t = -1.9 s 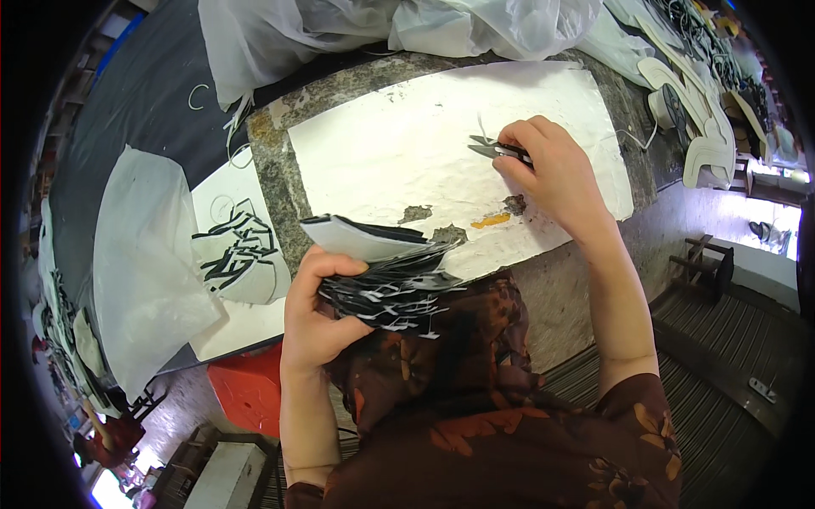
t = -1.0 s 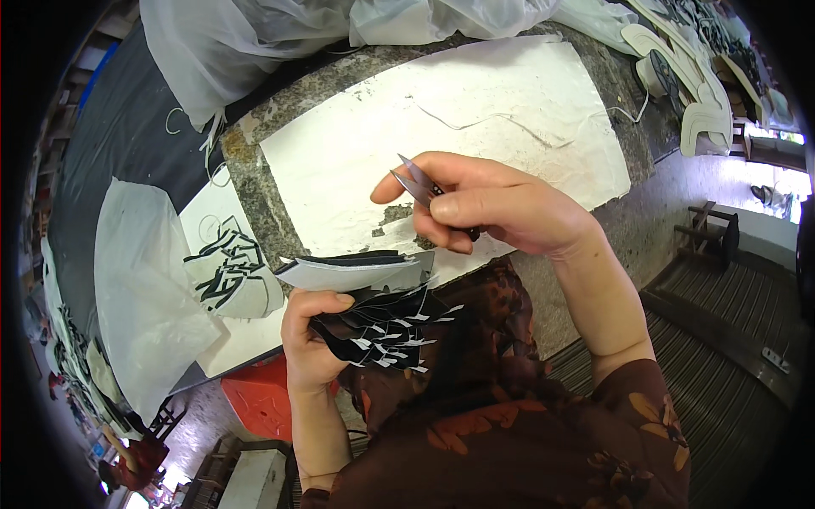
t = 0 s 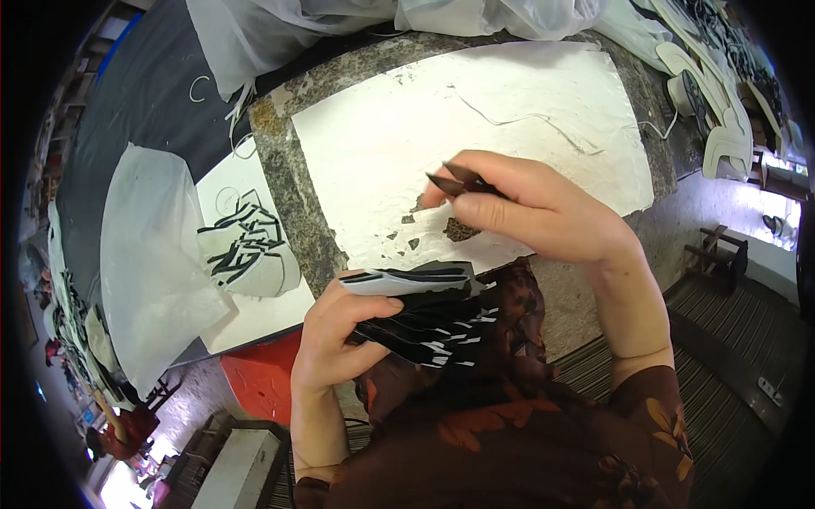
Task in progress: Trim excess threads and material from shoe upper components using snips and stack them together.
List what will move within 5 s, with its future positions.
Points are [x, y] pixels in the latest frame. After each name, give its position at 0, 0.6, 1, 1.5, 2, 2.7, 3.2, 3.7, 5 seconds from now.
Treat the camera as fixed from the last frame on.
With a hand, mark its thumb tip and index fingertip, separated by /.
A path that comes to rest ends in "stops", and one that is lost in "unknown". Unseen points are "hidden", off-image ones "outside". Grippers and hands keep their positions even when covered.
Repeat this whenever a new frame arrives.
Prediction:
black thread snips: [471, 187] [454, 248] [459, 251] [457, 249] [453, 205] [450, 167] [450, 161] [450, 153] [450, 153]
stack of grey and black shoe upper pieces: [418, 313] [440, 313] [443, 313] [442, 314] [441, 311] [401, 271] [391, 251] [411, 241] [405, 252]
left hand: [387, 335]/[392, 305] [398, 336]/[415, 307] [399, 337]/[419, 307] [401, 335]/[419, 307] [404, 332]/[415, 305] [406, 318]/[382, 271] [405, 306]/[374, 247] [421, 297]/[321, 180] [353, 235]/[349, 211]
right hand: [446, 205]/[423, 190] [448, 279]/[461, 246] [447, 288]/[448, 243] [443, 281]/[461, 245] [446, 232]/[445, 208] [439, 181]/[446, 163] [436, 231]/[413, 179] [444, 281]/[405, 141] [443, 284]/[390, 199]

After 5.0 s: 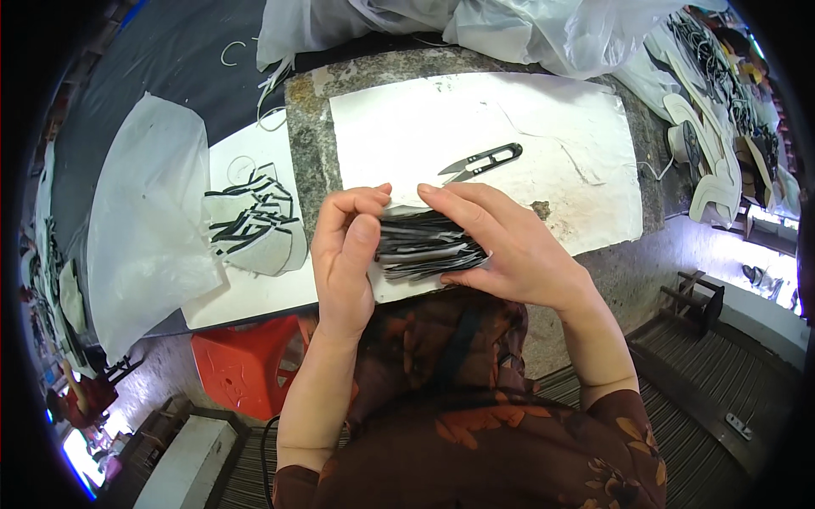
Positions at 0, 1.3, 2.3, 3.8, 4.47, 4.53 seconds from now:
stack of grey and black shoe upper pieces: [427, 244] [453, 246] [447, 241] [428, 243] stops
left hand: [383, 218]/[379, 196] [421, 193]/[416, 176] [416, 252]/[426, 211] [421, 277]/[395, 184] [418, 270]/[390, 179] [419, 269]/[393, 178]
right hand: [452, 282]/[424, 191] [444, 275]/[423, 222] [453, 278]/[455, 246] [459, 295]/[463, 251] [483, 236]/[454, 171] [465, 248]/[445, 175]

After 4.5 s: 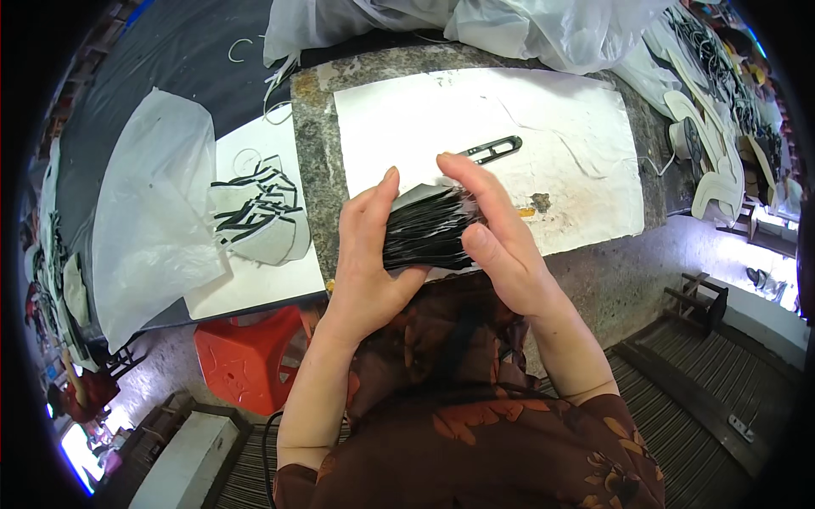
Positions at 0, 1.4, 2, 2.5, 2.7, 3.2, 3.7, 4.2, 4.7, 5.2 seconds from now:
stack of grey and black shoe upper pieces: [428, 229] [395, 224] [394, 223] [360, 241] [312, 256] [255, 312] [281, 328] [363, 326] [357, 334] [371, 292]
white rubber band: [247, 163] [247, 163] [247, 163] [247, 163] [247, 163] [247, 163] [209, 113] [388, 284] [394, 282] [344, 315]
left hand: [419, 260]/[393, 169] [385, 256]/[342, 166] [411, 257]/[349, 172] [371, 290]/[354, 222] [322, 295]/[308, 228] [255, 353]/[242, 283] [288, 372]/[266, 280] [374, 384]/[362, 273] [368, 393]/[361, 289] [397, 335]/[364, 279]
right hand: [461, 234]/[444, 166] [408, 246]/[402, 193] [402, 264]/[403, 192] [372, 281]/[374, 205] [337, 310]/[329, 218] [271, 148]/[277, 138] [235, 106]/[243, 111] [385, 293]/[365, 282] [421, 280]/[409, 269] [392, 340]/[377, 324]

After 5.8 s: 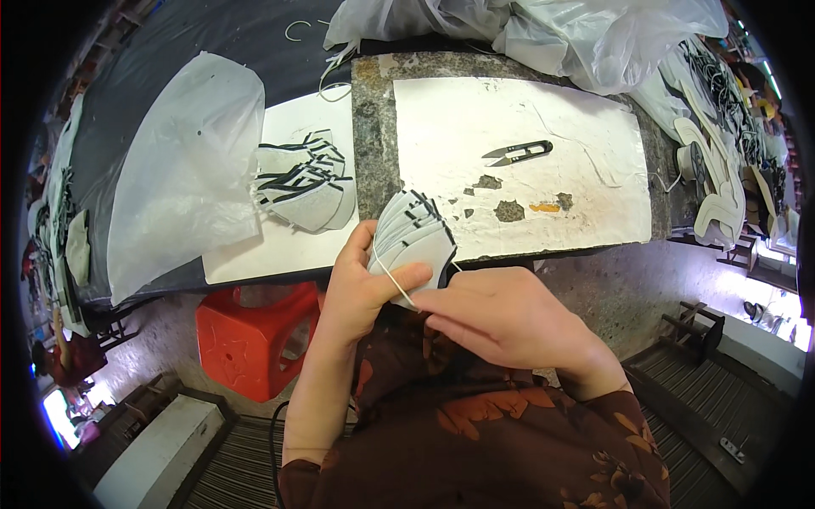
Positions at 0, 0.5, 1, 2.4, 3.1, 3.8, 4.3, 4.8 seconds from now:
stack of grey and black shoe upper pieces: [413, 242] [414, 256] [339, 276] [438, 151] [425, 178] [394, 187] stops
stack of grey and black shoe upper pieces: [306, 185] [306, 185] [306, 185] [306, 185] [306, 185] [320, 187] [313, 193] [300, 213]
white rubber band: [395, 280] [409, 293] [468, 190] [535, 218] [539, 234] [314, 128] [309, 148] [306, 169]
left hand: [426, 268]/[400, 227] [425, 293]/[402, 235] [353, 313]/[344, 251] [420, 181]/[434, 150] [381, 235]/[362, 191] [331, 226]/[270, 194] [328, 227]/[253, 192] [330, 233]/[239, 203]
right hand: [438, 328]/[412, 306] [445, 321]/[424, 320] [413, 238]/[421, 103] [454, 192]/[445, 175] [462, 220]/[449, 187] [322, 194]/[330, 137] [311, 214]/[318, 147] [305, 233]/[284, 163]

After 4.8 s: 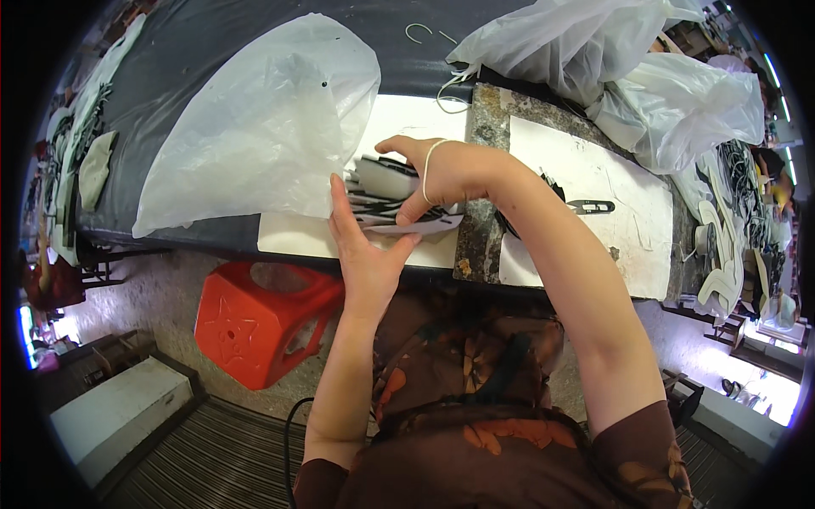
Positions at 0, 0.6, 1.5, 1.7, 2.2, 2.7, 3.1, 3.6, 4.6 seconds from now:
stack of grey and black shoe upper pieces: [392, 206] [398, 212] [399, 224] [395, 226] [393, 221] [385, 221] [398, 224] [401, 230] [404, 242]
white rubber band: [427, 167] [463, 211] [470, 202] [455, 205] [479, 243] [460, 245] [457, 138] [449, 147] [453, 197]
single grey shoe upper piece with black edge: [385, 176] [385, 176] [385, 176] [385, 176] [385, 176] [385, 176] [385, 176] [407, 180] [399, 198]
left hand: [414, 235]/[333, 176] [410, 240]/[340, 164] [402, 255]/[364, 188] [404, 257]/[364, 188] [406, 257]/[340, 179] [406, 255]/[347, 183] [404, 257]/[351, 184] [398, 258]/[376, 204] [406, 268]/[387, 232]
right hand: [404, 227]/[387, 153] [420, 239]/[402, 176] [416, 208]/[415, 199] [396, 221]/[389, 202] [412, 224]/[405, 208] [397, 226]/[389, 215] [422, 161]/[426, 139] [426, 184]/[423, 161] [406, 201]/[395, 179]

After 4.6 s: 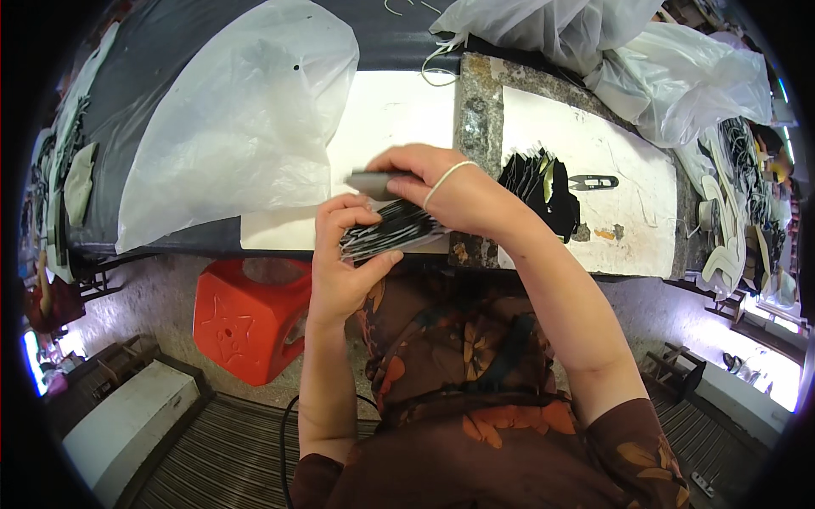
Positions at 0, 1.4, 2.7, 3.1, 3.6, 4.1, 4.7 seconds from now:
stack of grey and black shoe upper pieces: [392, 229] [395, 217] [395, 196] [397, 197] [395, 201] [391, 210] [377, 207]
white rubber band: [443, 177] [463, 234] [464, 213] [469, 223] [456, 256] [447, 225] [441, 222]
left hand: [396, 256]/[373, 219] [374, 196]/[362, 159] [402, 195]/[350, 145] [407, 224]/[339, 147] [403, 236]/[332, 150] [398, 235]/[337, 146] [386, 237]/[337, 142]
right hand: [391, 185]/[379, 162] [412, 246]/[384, 167] [415, 225]/[400, 141] [419, 220]/[412, 139] [433, 235]/[426, 152] [408, 222]/[393, 163] [396, 231]/[381, 167]

